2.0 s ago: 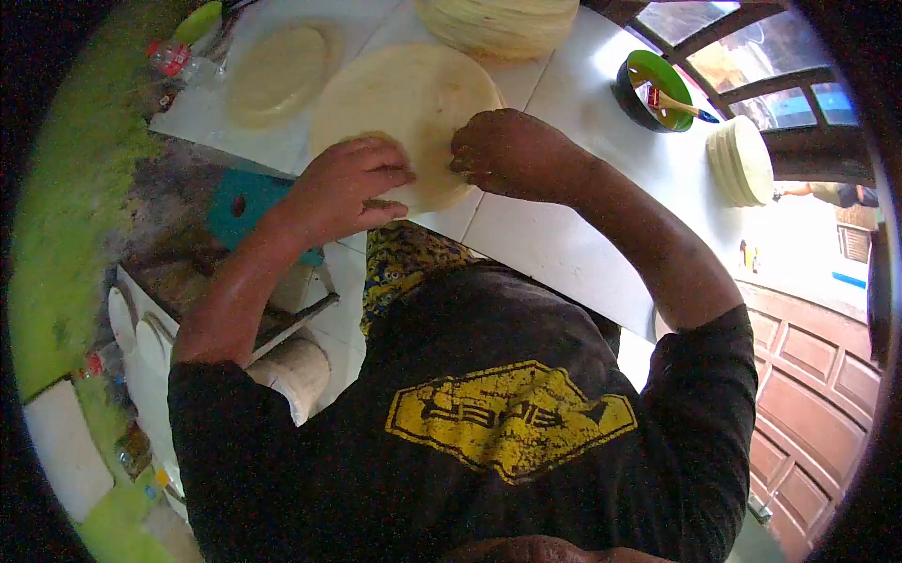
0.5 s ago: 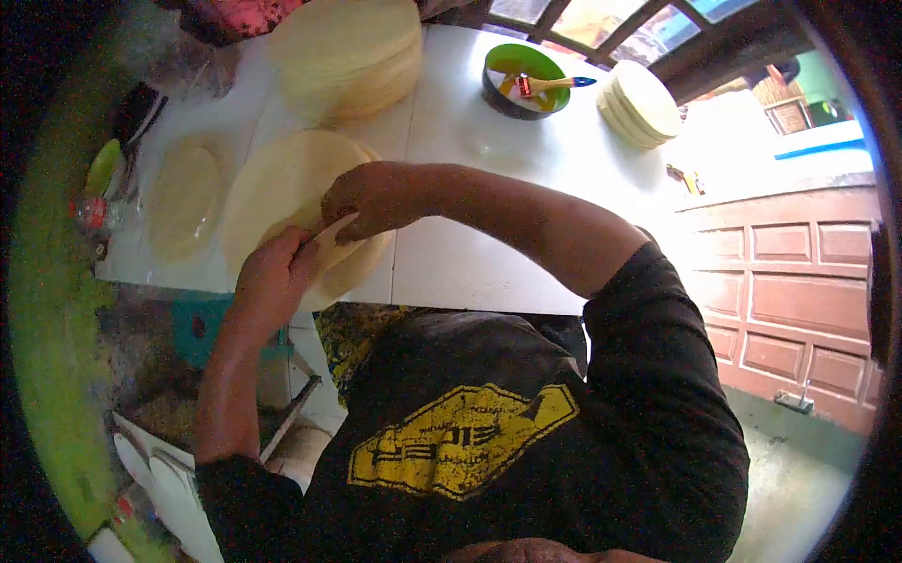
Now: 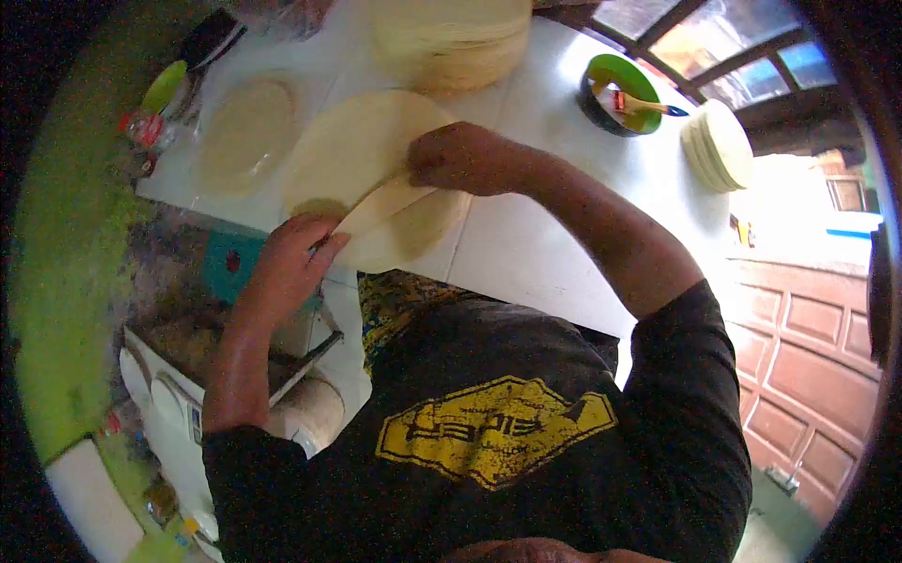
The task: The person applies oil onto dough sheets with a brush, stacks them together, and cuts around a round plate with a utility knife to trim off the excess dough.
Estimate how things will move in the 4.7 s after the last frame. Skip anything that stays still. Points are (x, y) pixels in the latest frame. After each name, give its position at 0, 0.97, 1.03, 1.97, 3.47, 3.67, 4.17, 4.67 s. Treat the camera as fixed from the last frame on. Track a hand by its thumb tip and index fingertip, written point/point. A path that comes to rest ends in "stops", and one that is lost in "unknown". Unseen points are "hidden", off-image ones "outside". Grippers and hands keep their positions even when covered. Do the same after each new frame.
round dough sheet: (375, 172) (326, 49) (327, 64) hidden (564, 212) (562, 220) stops
pastry brush with blue-tipped handle: (645, 106) (645, 106) (645, 106) (645, 106) (645, 106) (645, 106) (687, 115) (665, 75)
left hand: (340, 237)/(338, 218) (193, 8)/(204, 7) (193, 9)/(204, 6) unknown
right hand: (417, 186)/(419, 172) outside outside unknown

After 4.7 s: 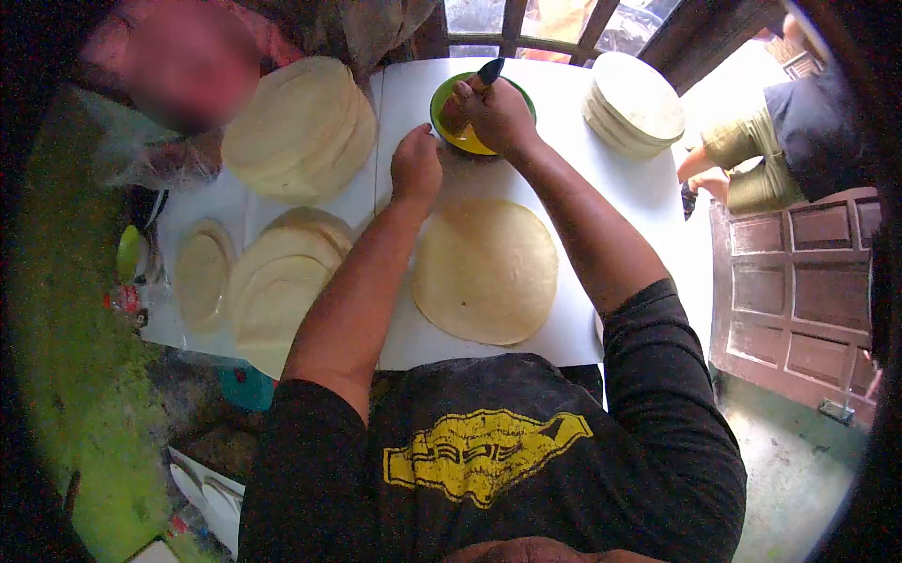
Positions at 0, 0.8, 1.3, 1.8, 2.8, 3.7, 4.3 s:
round dough sheet: (279, 296) (279, 296) (279, 296) (279, 296) (279, 296) (273, 315) (368, 384)
pastry brush with blue-tipped handle: (472, 90) (478, 90) (511, 81) (545, 113) (485, 209) (332, 261) (536, 212)
left hand: (430, 136)/(426, 128) (430, 126)/(438, 125) (442, 153)/(440, 142) (459, 221)/(444, 185) (298, 335)/(269, 290) (254, 344)/(245, 322) (229, 344)/(215, 315)
right hand: (456, 88)/(459, 99) (468, 86)/(468, 95) (502, 74)/(496, 80) (532, 114)/(519, 124) (454, 258)/(449, 248) (307, 318)/(312, 295) (455, 370)/(467, 320)

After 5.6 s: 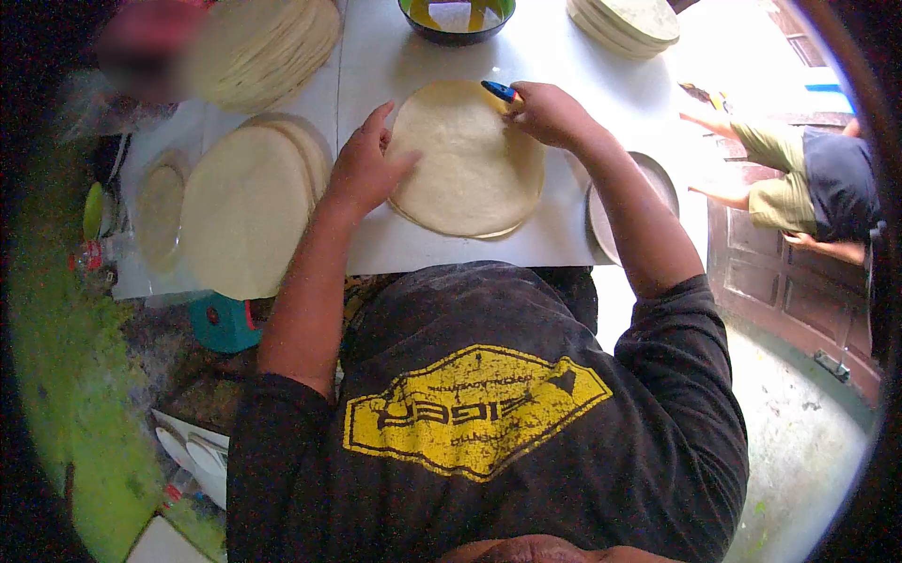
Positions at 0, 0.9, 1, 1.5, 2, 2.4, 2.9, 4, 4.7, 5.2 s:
round dough sheet: (247, 211) (247, 211) (247, 211) (247, 211) (247, 211) (247, 211) (247, 211) (219, 218) (198, 219) (156, 178)
pastry brush with blue-tipped handle: (513, 97) (542, 140) (546, 139) (395, 185) (504, 141) (509, 168) (371, 169) (287, 206) (237, 167) (172, 111)
left hand: (416, 156)/(392, 104) (410, 205)/(389, 160) (409, 209)/(391, 168) (414, 243)/(410, 215) (267, 241)/(249, 208) (286, 218)/(264, 169) (287, 267)/(266, 189) (264, 249)/(259, 233) (212, 234)/(204, 225) (117, 230)/(118, 217)
right hand: (511, 118)/(515, 103) (536, 173)/(542, 139) (540, 163)/(548, 135) (414, 179)/(413, 168) (474, 154)/(478, 146) (475, 187)/(468, 176) (374, 172)/(356, 163) (296, 214)/(290, 204) (248, 195)/(251, 166) (167, 128)/(168, 100)

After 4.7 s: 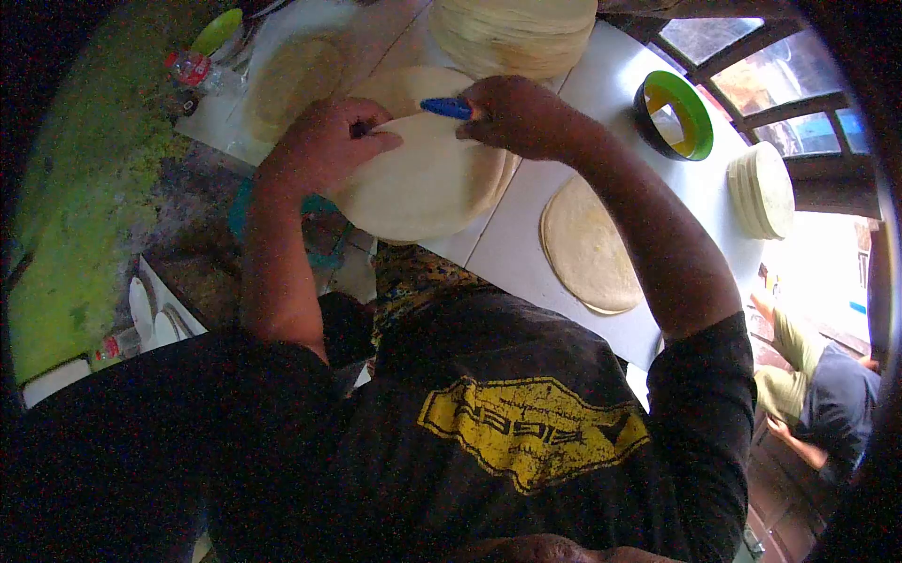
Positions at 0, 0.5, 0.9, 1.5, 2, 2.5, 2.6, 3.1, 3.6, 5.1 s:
round dough sheet: (409, 124) (395, 51) (518, 93) (649, 177) (604, 226) stops
round dough sheet: (420, 197) (420, 197) (420, 197) (420, 197) (420, 197) (420, 197) (420, 197) (420, 197) (420, 197) (386, 170)
pastry brush with blue-tipped handle: (465, 110) (462, 10) (613, 108) (716, 237) (627, 307) (629, 292) (635, 248) (649, 249) (569, 243) (461, 184)
left hand: (391, 145)/(379, 130) (313, 55)/(310, 46) unknown
right hand: (460, 142)/(474, 119) (450, 20)/outside unknown

